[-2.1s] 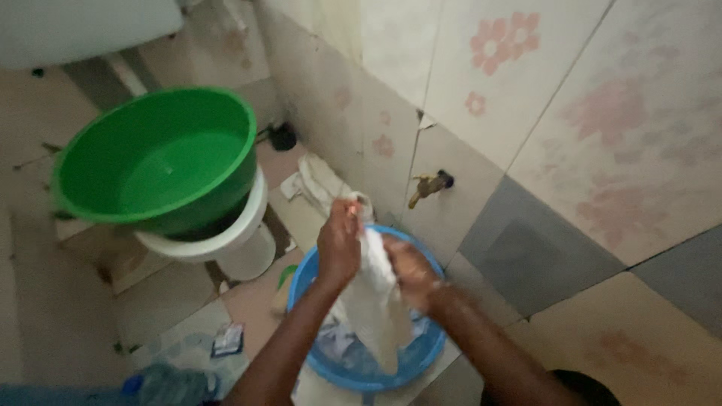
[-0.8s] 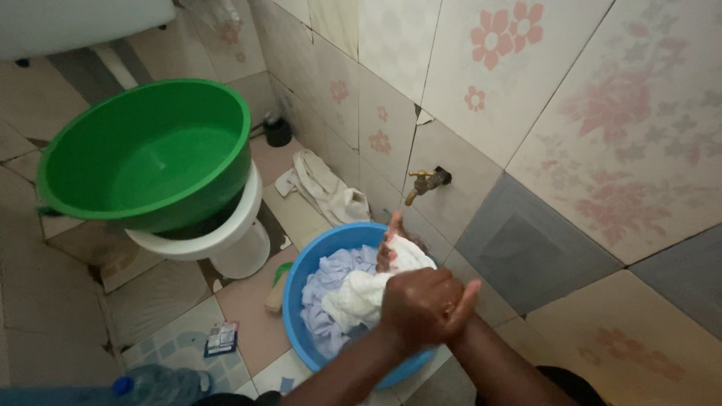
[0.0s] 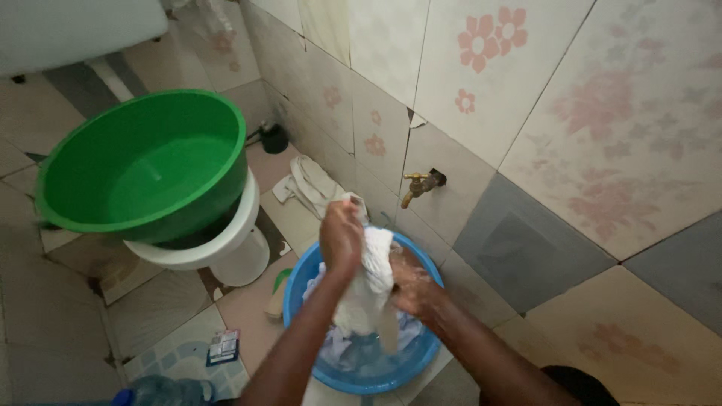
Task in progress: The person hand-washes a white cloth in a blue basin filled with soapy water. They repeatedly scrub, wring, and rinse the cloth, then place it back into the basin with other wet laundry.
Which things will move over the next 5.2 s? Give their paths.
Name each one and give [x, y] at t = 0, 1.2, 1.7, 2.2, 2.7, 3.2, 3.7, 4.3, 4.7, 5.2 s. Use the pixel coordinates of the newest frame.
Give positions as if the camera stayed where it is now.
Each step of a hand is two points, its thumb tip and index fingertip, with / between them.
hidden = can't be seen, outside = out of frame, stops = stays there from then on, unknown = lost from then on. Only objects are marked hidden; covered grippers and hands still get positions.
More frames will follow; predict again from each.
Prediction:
white waffle-textured cloth: [369, 280] [372, 262] [362, 303] [391, 287] [387, 296] [378, 259] [365, 264] [406, 261] [383, 339] [390, 296]
left hand: [347, 210]/[352, 208] [346, 269]/[334, 249] [456, 280]/[433, 280] [389, 222]/[387, 221] [373, 203]/[373, 219] [364, 272]/[353, 263] [343, 214]/[357, 213] [448, 277]/[439, 291] [417, 241]/[408, 252] [375, 210]/[373, 214]
right hand: [381, 245]/[361, 248] [386, 211]/[386, 223] [405, 245]/[384, 241] [387, 239]/[372, 242] [384, 239]/[367, 244] [393, 250]/[396, 234] [401, 218]/[385, 221] [407, 220]/[393, 250] [397, 224]/[381, 232] [385, 231]/[365, 232]

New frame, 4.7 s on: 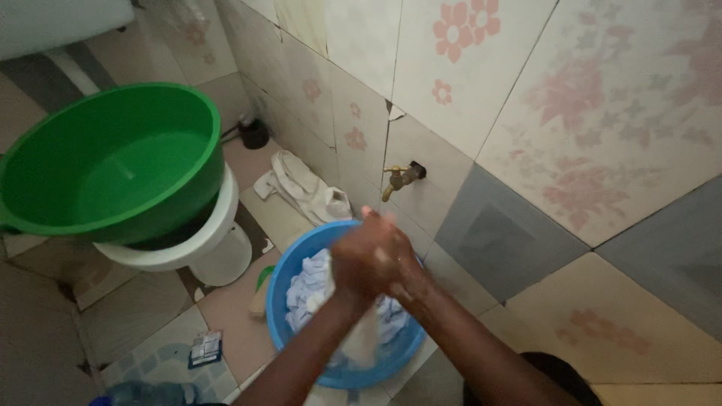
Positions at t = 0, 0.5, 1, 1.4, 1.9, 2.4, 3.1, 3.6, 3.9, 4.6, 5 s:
white waffle-textured cloth: [361, 333] [367, 290] [359, 275] [331, 259] [353, 265] [341, 290] [402, 262] [366, 278] [352, 254] [389, 242] [367, 262]
left hand: [391, 233]/[383, 244] [349, 203]/[348, 208] [366, 236]/[360, 252] [299, 200]/[310, 207] [348, 262]/[326, 230] [428, 267]/[412, 270] [406, 228]/[397, 241] [365, 244]/[357, 244] [359, 232]/[355, 231] [430, 263]/[405, 246] [363, 207]/[356, 193]
right hand: [372, 217]/[357, 226] [361, 224]/[341, 227] [368, 216]/[354, 219] [362, 263]/[377, 252] [367, 211]/[365, 223] [363, 244]/[363, 229] [366, 229]/[353, 226] [369, 233]/[363, 218] [375, 252]/[387, 232] [376, 227]/[369, 225] [371, 224]/[355, 221]

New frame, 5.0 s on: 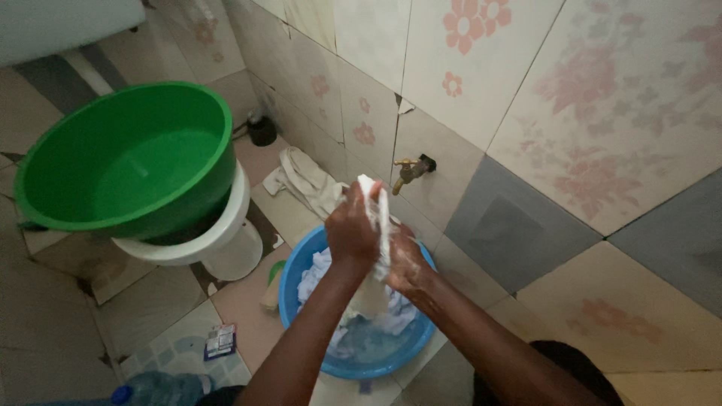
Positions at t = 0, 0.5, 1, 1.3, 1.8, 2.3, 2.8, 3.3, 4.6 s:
white waffle-textured cloth: [378, 254] [374, 255] [367, 269] [351, 257] [359, 250] [369, 250] [353, 253] [405, 275] [351, 259]
left hand: [374, 199]/[368, 185] [346, 189]/[345, 201] [385, 242]/[370, 237] [366, 211]/[365, 211] [346, 195]/[351, 202] [348, 200]/[347, 198] [334, 211]/[339, 195] [413, 238]/[413, 239] [359, 238]/[359, 240]
right hand: [381, 216]/[366, 213] [402, 203]/[380, 212] [380, 220]/[375, 220] [376, 259]/[373, 242] [382, 246]/[382, 238] [385, 240]/[389, 241] [388, 211]/[382, 225] [377, 229]/[355, 236] [376, 269]/[381, 249]

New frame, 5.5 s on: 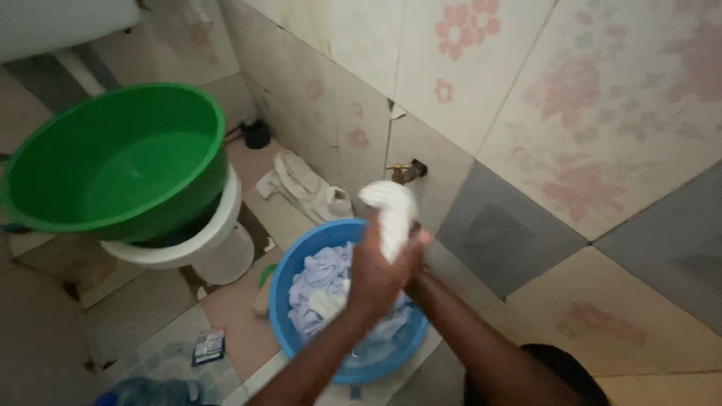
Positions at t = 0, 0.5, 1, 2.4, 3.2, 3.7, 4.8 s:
white waffle-textured cloth: [391, 217] [370, 271] [371, 274] [324, 254] [400, 252] [378, 277] [336, 239]
left hand: [414, 248]/[389, 224] [365, 212]/[356, 221] [364, 207]/[354, 203] [305, 208]/[280, 195] [439, 274]/[419, 271] [368, 212]/[365, 236] [309, 200]/[319, 206]
right hand: [383, 215]/[372, 215] [367, 240]/[353, 238] [362, 244]/[351, 238] [380, 232]/[377, 241] [386, 224]/[373, 221] [377, 238]/[354, 235] [371, 256]/[382, 250]

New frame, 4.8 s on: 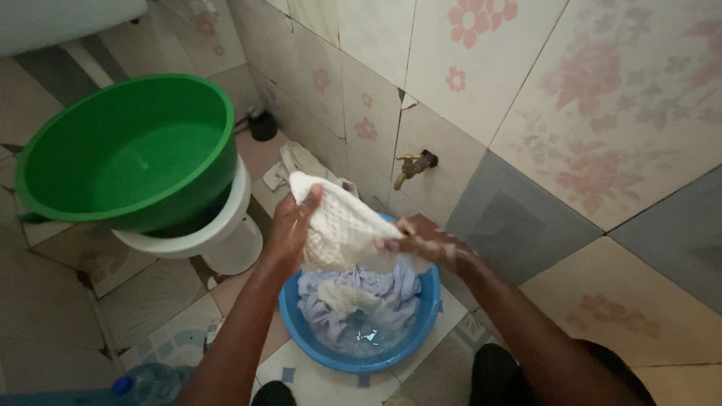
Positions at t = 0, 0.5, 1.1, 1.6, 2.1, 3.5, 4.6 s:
white waffle-textured cloth: [344, 229] [387, 221] [392, 228] [360, 244] [372, 246] [370, 238] [372, 236]
left hand: [317, 189]/[327, 195] [405, 217]/[398, 213] [417, 226]/[403, 218] [344, 189]/[335, 195] [377, 242]/[354, 210] [356, 206]/[366, 209] [351, 202]/[364, 201]
right hand: [380, 246]/[391, 240] [394, 206]/[379, 210] [396, 213]/[372, 198] [382, 194]/[353, 215] [389, 211]/[375, 213] [405, 199]/[384, 208] [409, 180]/[392, 181]

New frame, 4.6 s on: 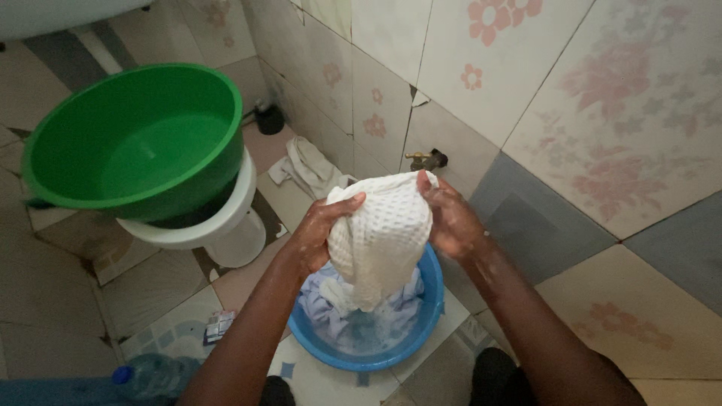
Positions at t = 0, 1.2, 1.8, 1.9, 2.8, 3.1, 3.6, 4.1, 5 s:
white waffle-textured cloth: [381, 235] [380, 291] [380, 250] [377, 254] [396, 251] [376, 259] [372, 228] [403, 242] [395, 240]
left hand: [361, 199]/[374, 198] [386, 206]/[382, 214] [380, 208]/[373, 214] [376, 200]/[377, 201] [392, 251]/[371, 226] [382, 212]/[379, 215] [342, 184]/[354, 180] [466, 266]/[456, 266] [406, 237]/[389, 213]
right hand: [421, 178]/[404, 178] [374, 225]/[363, 226] [399, 208]/[387, 204] [389, 232]/[387, 212] [401, 203]/[403, 228] [401, 224]/[404, 236] [415, 200]/[399, 208] [403, 201]/[393, 218] [392, 204]/[398, 190]

